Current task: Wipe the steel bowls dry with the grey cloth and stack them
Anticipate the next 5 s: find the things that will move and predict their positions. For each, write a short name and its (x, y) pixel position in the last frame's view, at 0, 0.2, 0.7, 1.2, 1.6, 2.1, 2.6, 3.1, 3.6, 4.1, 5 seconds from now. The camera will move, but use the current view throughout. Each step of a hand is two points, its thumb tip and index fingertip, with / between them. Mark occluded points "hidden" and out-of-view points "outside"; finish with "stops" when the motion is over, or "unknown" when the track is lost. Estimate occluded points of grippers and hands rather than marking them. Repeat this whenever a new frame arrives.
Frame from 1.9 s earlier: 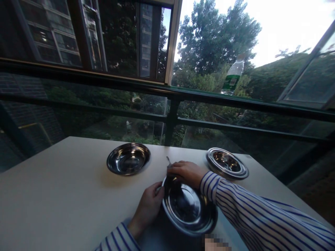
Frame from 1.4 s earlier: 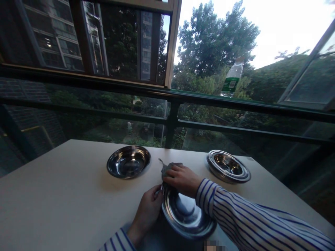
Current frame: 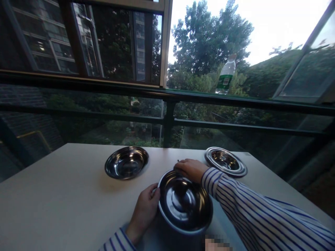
steel bowl: (185, 201) (185, 201) (186, 201) (186, 203) (185, 203) (185, 204) (185, 206) (181, 196) stops
grey cloth: (181, 169) (191, 173) (198, 175) (201, 178) (197, 174) (200, 178) (207, 187) (208, 190) (210, 190) (207, 195) (201, 206)
right hand: (181, 171)/(177, 171) (190, 172)/(184, 172) (196, 175)/(190, 174) (201, 178)/(194, 178) (197, 178)/(192, 178) (200, 183)/(195, 183) (209, 192)/(201, 189) (209, 194)/(199, 188) (212, 207)/(200, 203) (209, 220)/(197, 216) (198, 229)/(189, 225)

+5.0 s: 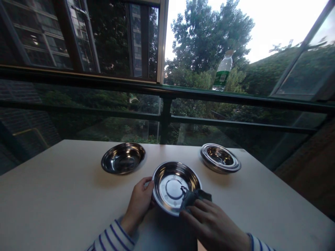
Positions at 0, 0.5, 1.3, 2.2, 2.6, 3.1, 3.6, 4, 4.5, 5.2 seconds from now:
steel bowl: (176, 188) (177, 187) (178, 185) (182, 182) (181, 193) (182, 185) (184, 187) (187, 193) (187, 193) (190, 190)
grey cloth: (195, 199) (194, 198) (187, 198) (167, 197) (169, 185) (169, 198) (192, 198) (197, 196) (196, 195) (171, 211)
left hand: (156, 179)/(157, 180) (156, 181)/(159, 178) (158, 184)/(161, 178) (158, 181)/(167, 178) (159, 180)/(169, 183) (161, 180)/(167, 177) (173, 201)/(168, 201) outside (191, 237)/outside (166, 207)/(169, 204)
right hand: (191, 220)/(183, 217) (189, 224)/(181, 218) (179, 221)/(174, 219) (167, 197)/(162, 197) (164, 172)/(164, 174) (172, 200)/(163, 196) (195, 196)/(188, 189) (199, 192)/(193, 184) (199, 192)/(193, 184) (172, 216)/(168, 209)

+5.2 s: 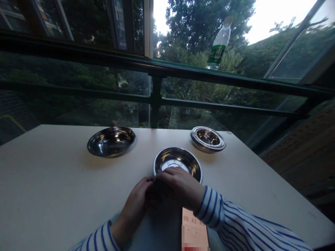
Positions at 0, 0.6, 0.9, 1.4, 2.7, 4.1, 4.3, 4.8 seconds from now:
steel bowl: (177, 167) (176, 167) (174, 166) (173, 165) (168, 165) (168, 168) (168, 169) (166, 172)
grey cloth: (160, 185) (162, 185) (156, 183) (155, 178) (152, 176) (186, 153) (181, 148) (151, 151)
left hand: (156, 183)/(159, 181) (153, 179)/(158, 180) (152, 175)/(155, 180) (152, 179)/(154, 180) (147, 172)/(150, 177) (149, 170)/(149, 163) (148, 170)/(149, 163) (147, 168)/(149, 161)
right hand: (161, 189)/(157, 185) (162, 185)/(158, 183) (160, 182)/(156, 180) (155, 177)/(153, 175) (153, 181)/(148, 179) (190, 158)/(183, 156) (183, 149)/(177, 148) (153, 151)/(148, 151)

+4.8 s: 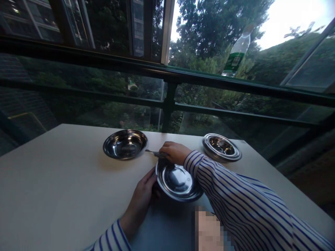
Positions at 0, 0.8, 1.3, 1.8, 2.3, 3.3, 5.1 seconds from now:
steel bowl: (179, 179) (177, 175) (177, 176) (181, 176) (184, 175) (181, 174) (190, 153)
grey cloth: (162, 155) (174, 180) (198, 165) (223, 183) (219, 187) (221, 194) (221, 194)
left hand: (159, 173)/(161, 166) (152, 170)/(159, 172) (154, 172)/(158, 174) (158, 173)/(159, 178) (160, 173)/(162, 179) (159, 173)/(159, 167) (212, 155)/(213, 158)
right hand: (164, 156)/(160, 155) (180, 182)/(171, 180) (213, 160)/(208, 155) (245, 183)/(240, 176) (238, 191)/(236, 186) (199, 170)/(200, 172) (240, 143)/(238, 143)

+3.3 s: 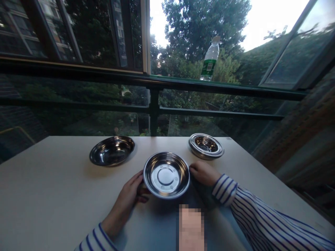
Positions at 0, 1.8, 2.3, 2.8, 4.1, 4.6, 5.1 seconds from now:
steel bowl: (166, 175) (173, 154) stops
stack of steel bowls: (206, 146) (206, 146) (205, 146) (206, 147) (173, 141) (170, 148) (171, 149)
left hand: (146, 177)/(147, 170) (197, 154)/(199, 157) (197, 148)/(197, 149) (199, 148)/(203, 152) (161, 136)/(162, 148) (160, 142)/(159, 153) (162, 146)/(159, 155)
right hand: (185, 170)/(188, 172) (224, 140)/(223, 141) unknown

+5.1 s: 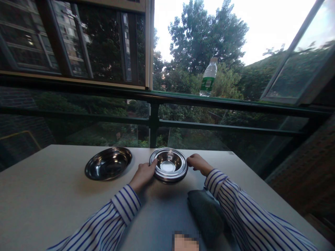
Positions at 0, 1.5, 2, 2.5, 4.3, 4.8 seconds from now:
steel bowl: (169, 178) (177, 176) (199, 174) (205, 175) hidden hidden
stack of steel bowls: (169, 165) (176, 164) (198, 161) (204, 163) (208, 164) (208, 164)
left hand: (159, 160)/(157, 169) (161, 158)/(161, 158) unknown

